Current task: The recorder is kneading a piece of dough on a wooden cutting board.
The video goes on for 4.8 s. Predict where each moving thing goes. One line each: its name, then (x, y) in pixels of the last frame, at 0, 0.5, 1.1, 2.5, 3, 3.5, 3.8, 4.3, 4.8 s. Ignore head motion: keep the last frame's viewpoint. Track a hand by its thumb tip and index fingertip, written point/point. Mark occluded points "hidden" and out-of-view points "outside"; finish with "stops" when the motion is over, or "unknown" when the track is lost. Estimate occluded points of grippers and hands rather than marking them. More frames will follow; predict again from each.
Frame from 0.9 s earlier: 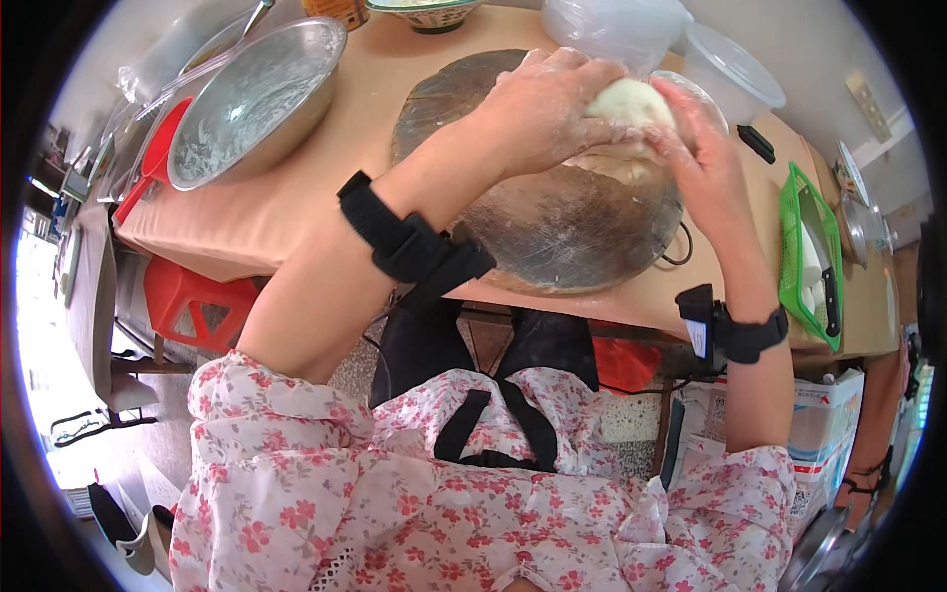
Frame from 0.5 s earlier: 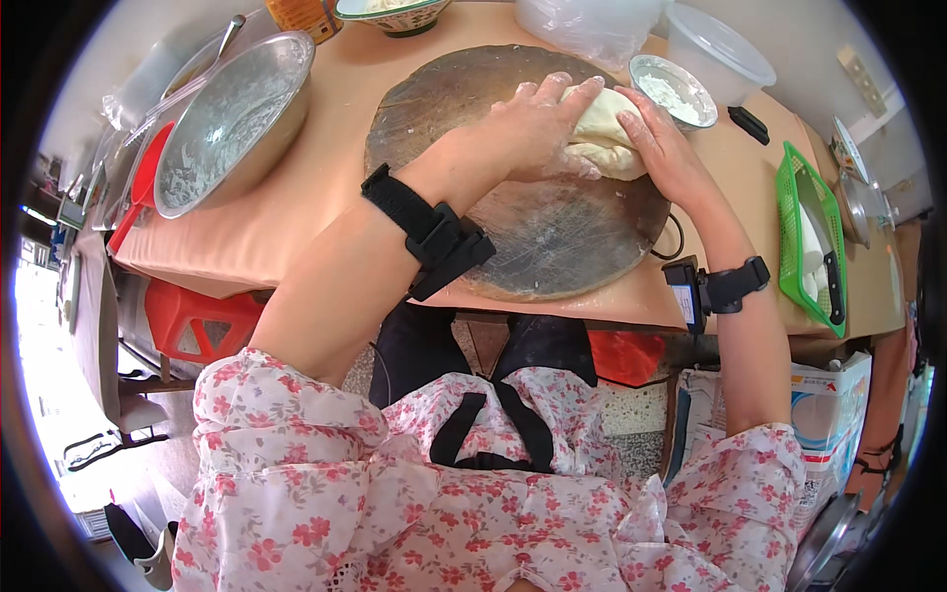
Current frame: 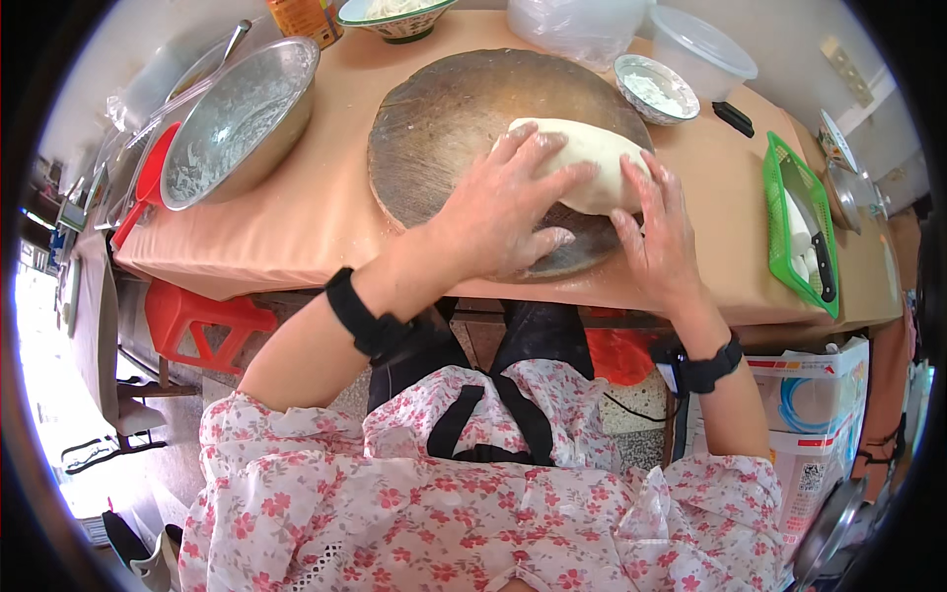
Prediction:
white dough: (583, 166) (598, 187) (583, 139) (560, 149) (563, 168) (555, 199) (555, 176) (565, 178) (535, 196)
left hand: (554, 232)/(591, 163) (591, 238)/(602, 148) (602, 125)/(570, 90) (569, 178)/(529, 94) (551, 214)/(549, 137) (554, 249)/(529, 137) (574, 224)/(532, 122) (576, 227)/(525, 127) (541, 250)/(497, 150)
right hand: (616, 212)/(628, 159) (619, 235)/(628, 179) (614, 115)/(607, 100) (590, 125)/(587, 109) (595, 173)/(590, 139) (580, 225)/(578, 169) (565, 151)/(553, 119) (571, 123)/(575, 130) (496, 250)/(506, 152)

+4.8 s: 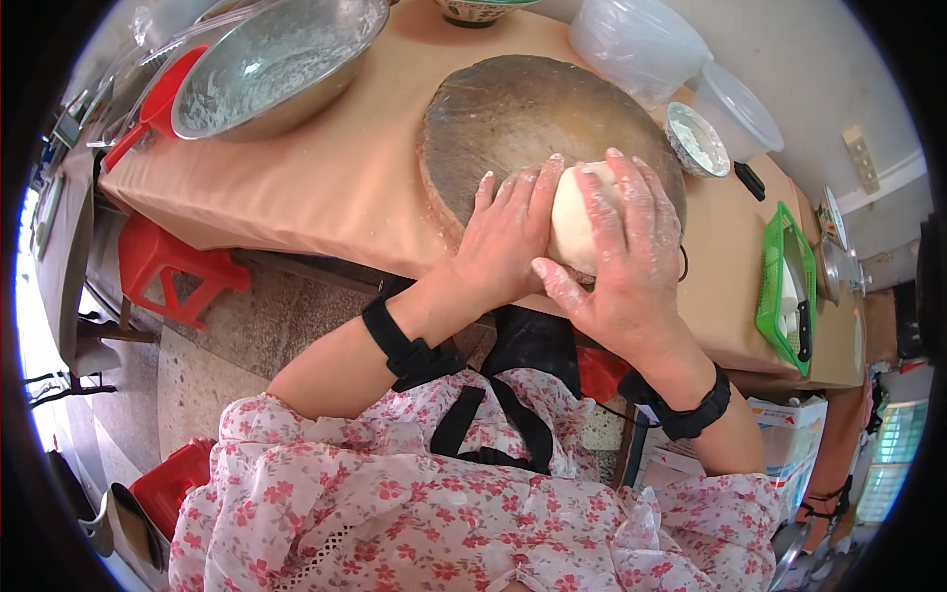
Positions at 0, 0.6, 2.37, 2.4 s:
white dough: (589, 218) (589, 192) (590, 201) (592, 191)
left hand: (570, 268)/(554, 162) (600, 255)/(558, 147) (610, 218)/(597, 147) (617, 232)/(596, 151)
right hand: (547, 262)/(588, 172) (573, 147)/(579, 119) (624, 208)/(618, 185) (635, 193)/(629, 171)

